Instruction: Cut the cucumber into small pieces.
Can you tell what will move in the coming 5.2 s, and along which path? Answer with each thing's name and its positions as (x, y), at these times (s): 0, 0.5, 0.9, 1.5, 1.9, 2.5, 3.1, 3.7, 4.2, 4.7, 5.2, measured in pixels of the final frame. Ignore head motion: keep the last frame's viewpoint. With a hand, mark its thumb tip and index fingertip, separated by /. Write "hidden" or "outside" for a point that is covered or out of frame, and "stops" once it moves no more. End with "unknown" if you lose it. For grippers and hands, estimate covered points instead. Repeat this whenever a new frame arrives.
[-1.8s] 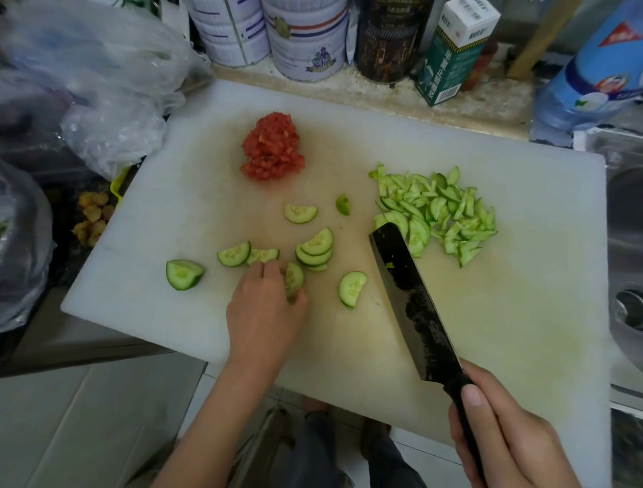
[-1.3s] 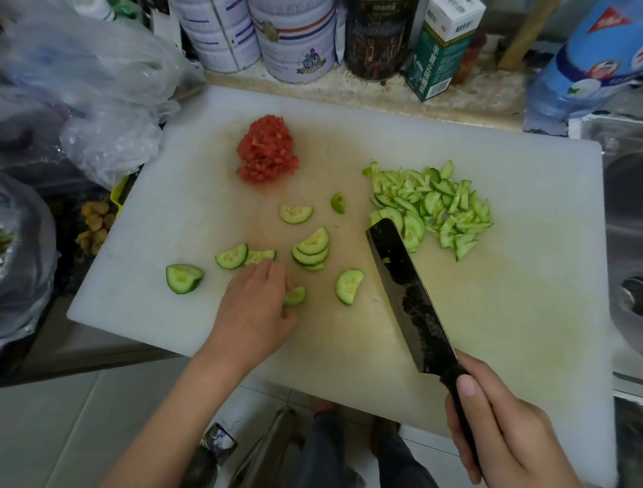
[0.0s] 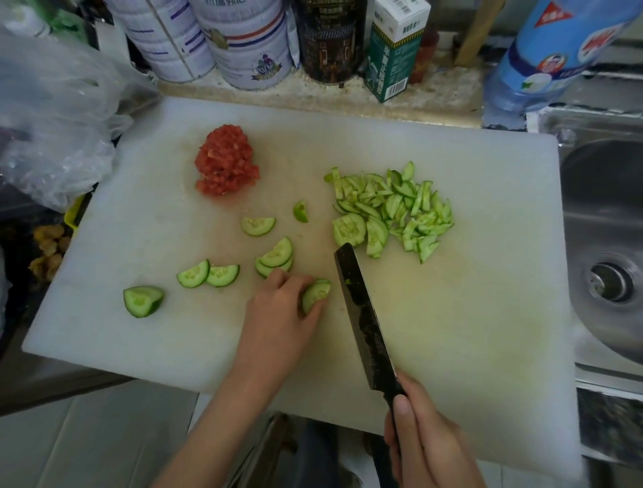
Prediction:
black kitchen knife: (370, 340) (366, 326) (341, 332) (329, 288) (318, 332) (329, 322) (344, 323) (421, 309) (447, 296) (471, 288) (412, 301)
half-moon cucumber slice: (314, 295) (327, 300) (322, 301) (321, 300) (315, 301) (313, 302) (319, 295) (347, 265) (358, 246) (358, 246) hidden
left hand: (326, 296)/(317, 278) (316, 294)/(311, 283) (317, 296)/(315, 290) (319, 301)/(317, 303) (313, 304)/(315, 300) (315, 303)/(316, 299) (321, 300)/(316, 295) (351, 280)/(341, 249) (343, 318)/(316, 293) (343, 272)/(344, 255) (284, 280)/(271, 247)
right hand: (403, 406)/(375, 363) (409, 389)/(374, 350) (368, 400)/(349, 357) (338, 334)/(328, 323) (335, 410)/(316, 376) (324, 376)/(324, 362) (370, 392)/(347, 364) (471, 383)/(436, 353) (510, 340)/(464, 340) (533, 340)/(487, 333) (475, 357)/(435, 330)

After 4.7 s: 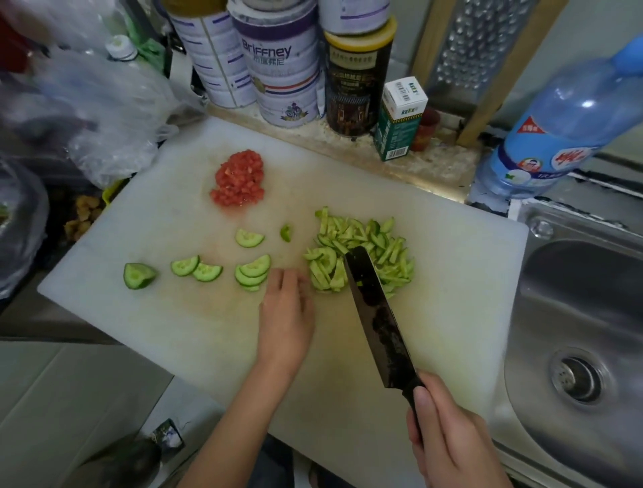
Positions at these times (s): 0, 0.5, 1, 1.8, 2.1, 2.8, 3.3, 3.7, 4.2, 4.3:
black kitchen knife: (388, 337) (331, 333) (276, 313) (254, 303) (254, 310) (286, 333) (284, 333) (284, 334) (283, 343) (285, 343)
stack of cucumber slices: (253, 272) (255, 269) (251, 273) (244, 273) (209, 269) (239, 275) (246, 283) (258, 296) (252, 318) (254, 318)
left hand: (303, 296)/(308, 282) (256, 290)/(253, 260) (259, 283)/(261, 261) (247, 284)/(247, 268) (215, 287)/(211, 270) (230, 277)/(237, 271) (229, 290)/(235, 277) (261, 299)/(258, 287) (264, 310)/(256, 305) (254, 308)/(255, 303)
right hand: (418, 393)/(392, 379) (357, 390)/(344, 362) (280, 370)/(273, 342) (244, 358)/(250, 336) (247, 366)/(255, 341) (288, 400)/(290, 368) (287, 400)/(287, 368) (289, 390)/(281, 373) (287, 395)/(279, 386) (290, 392)/(280, 385)

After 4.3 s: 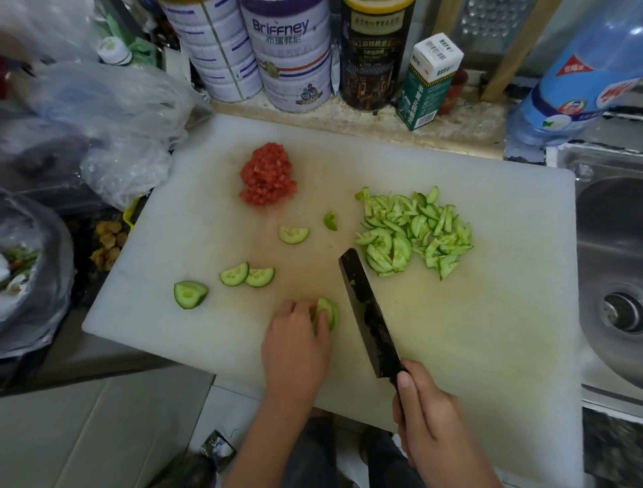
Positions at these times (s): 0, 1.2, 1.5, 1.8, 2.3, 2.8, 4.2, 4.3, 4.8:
black kitchen knife: (376, 332) (345, 334) (336, 336) (334, 336) (339, 316) (328, 327) (352, 306) (364, 305) (441, 257)
stack of cucumber slices: (325, 314) (328, 316) (328, 318) (330, 319) (331, 319) (326, 319) (339, 304) (344, 301) (380, 256)
left hand: (323, 303)/(319, 298) (328, 320)/(324, 291) (326, 317)/(326, 292) (331, 319)/(328, 295) (331, 319)/(329, 300) (324, 319)/(322, 303) (341, 329)/(327, 279) (339, 322)/(333, 282) (371, 280)/(363, 245)
right hand: (402, 379)/(381, 375) (359, 396)/(341, 373) (346, 392)/(330, 373) (345, 381)/(335, 367) (339, 360)/(338, 350) (337, 376)/(328, 361) (370, 361)/(355, 353) (386, 360)/(368, 353) (483, 300)/(454, 304)

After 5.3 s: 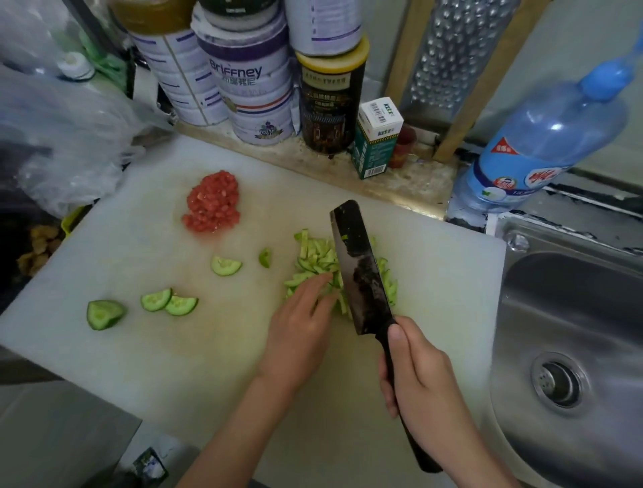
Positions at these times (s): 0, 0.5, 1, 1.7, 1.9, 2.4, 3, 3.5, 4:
black kitchen knife: (368, 289) (322, 309) (258, 301) (196, 326) (189, 327) (181, 321) (188, 322) (179, 329) (172, 338)
half-moon cucumber slice: (226, 266) (226, 266) (197, 279) (140, 304) (128, 306) stops
half-moon cucumber slice: (181, 305) hidden hidden hidden hidden (161, 294) (167, 299) (167, 304) (163, 299)
left hand: (318, 319)/(330, 294) (223, 286)/(206, 259) (213, 281)/(209, 273) (157, 311)/(166, 298) (150, 319)/(155, 301) (148, 313)/(142, 304) (144, 321)/(151, 299) (153, 310)/(162, 287) (171, 302)/(176, 281)
right hand: (389, 325)/(373, 351) (349, 359)/(333, 357) (275, 351)/(268, 345) (195, 381)/(205, 369) (188, 381)/(195, 369) (181, 372)/(187, 361) (187, 379)/(195, 367) (174, 391)/(188, 372) (181, 384)/(173, 385)

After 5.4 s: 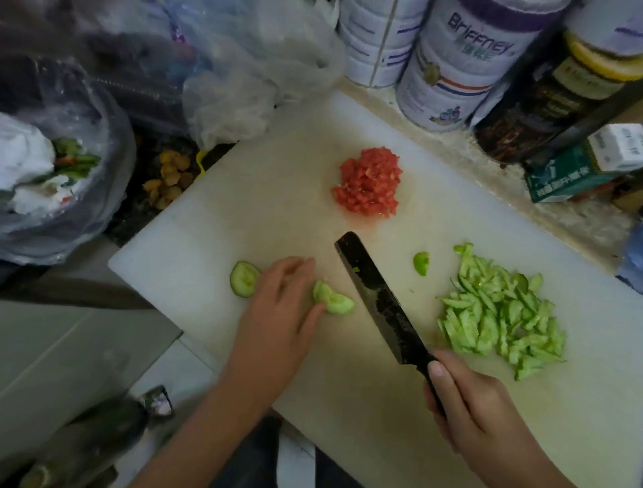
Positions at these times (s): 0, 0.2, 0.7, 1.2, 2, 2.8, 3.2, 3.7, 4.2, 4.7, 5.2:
black kitchen knife: (395, 319) (387, 303) (372, 310) (367, 281) (369, 302) (543, 331) (563, 327) (588, 320) (401, 277) (203, 240) (287, 280)
thick cucumber end chunk: (245, 279) (245, 279) (245, 279) (245, 279) (245, 279) (245, 279) (245, 279) (245, 279) (245, 279) (245, 279) (281, 293)
half-moon cucumber slice: (340, 304) (342, 301) (335, 304) (330, 304) (333, 299) (419, 313) (414, 310) hidden hidden hidden hidden
left hand: (323, 301)/(309, 261) (338, 307)/(322, 286) (327, 307)/(320, 293) (324, 304)/(317, 293) (348, 311)/(310, 253) (420, 320)/(416, 283) (384, 296)/(388, 275) (431, 260)/(419, 250) (191, 197)/(187, 165) (179, 263)/(171, 235) (290, 315)/(282, 273)
right hand: (435, 366)/(408, 358) (442, 338)/(412, 335) (419, 341)/(392, 331) (419, 319)/(392, 314) (403, 338)/(397, 347) (607, 406)/(571, 422) (621, 390)/(588, 415) (641, 386)/(617, 411) (480, 350)/(428, 358) (239, 293)/(236, 313) unknown

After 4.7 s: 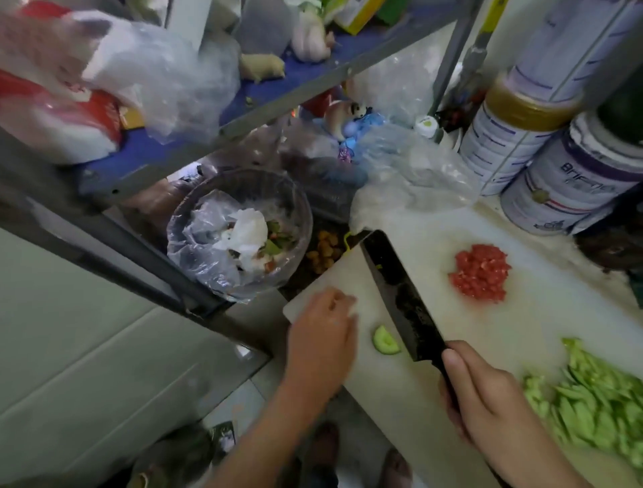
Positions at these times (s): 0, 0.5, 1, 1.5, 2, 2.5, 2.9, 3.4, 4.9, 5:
black kitchen knife: (411, 314) (450, 348) (483, 377) (474, 385) (479, 365) (469, 376) (451, 380) (490, 372) (602, 441) (597, 441)
thick cucumber end chunk: (386, 340) (409, 354) (443, 365) (444, 365) (443, 364) (438, 366) (436, 367) (431, 364) (470, 356) (468, 354)
left hand: (352, 320)/(350, 300) (418, 374)/(410, 337) (441, 382)/(434, 350) (444, 380)/(438, 354) (445, 379)/(439, 349) (434, 378)/(433, 357) (420, 376)/(422, 369) (434, 366)/(430, 344) (465, 359)/(462, 353) (461, 357)/(453, 354)

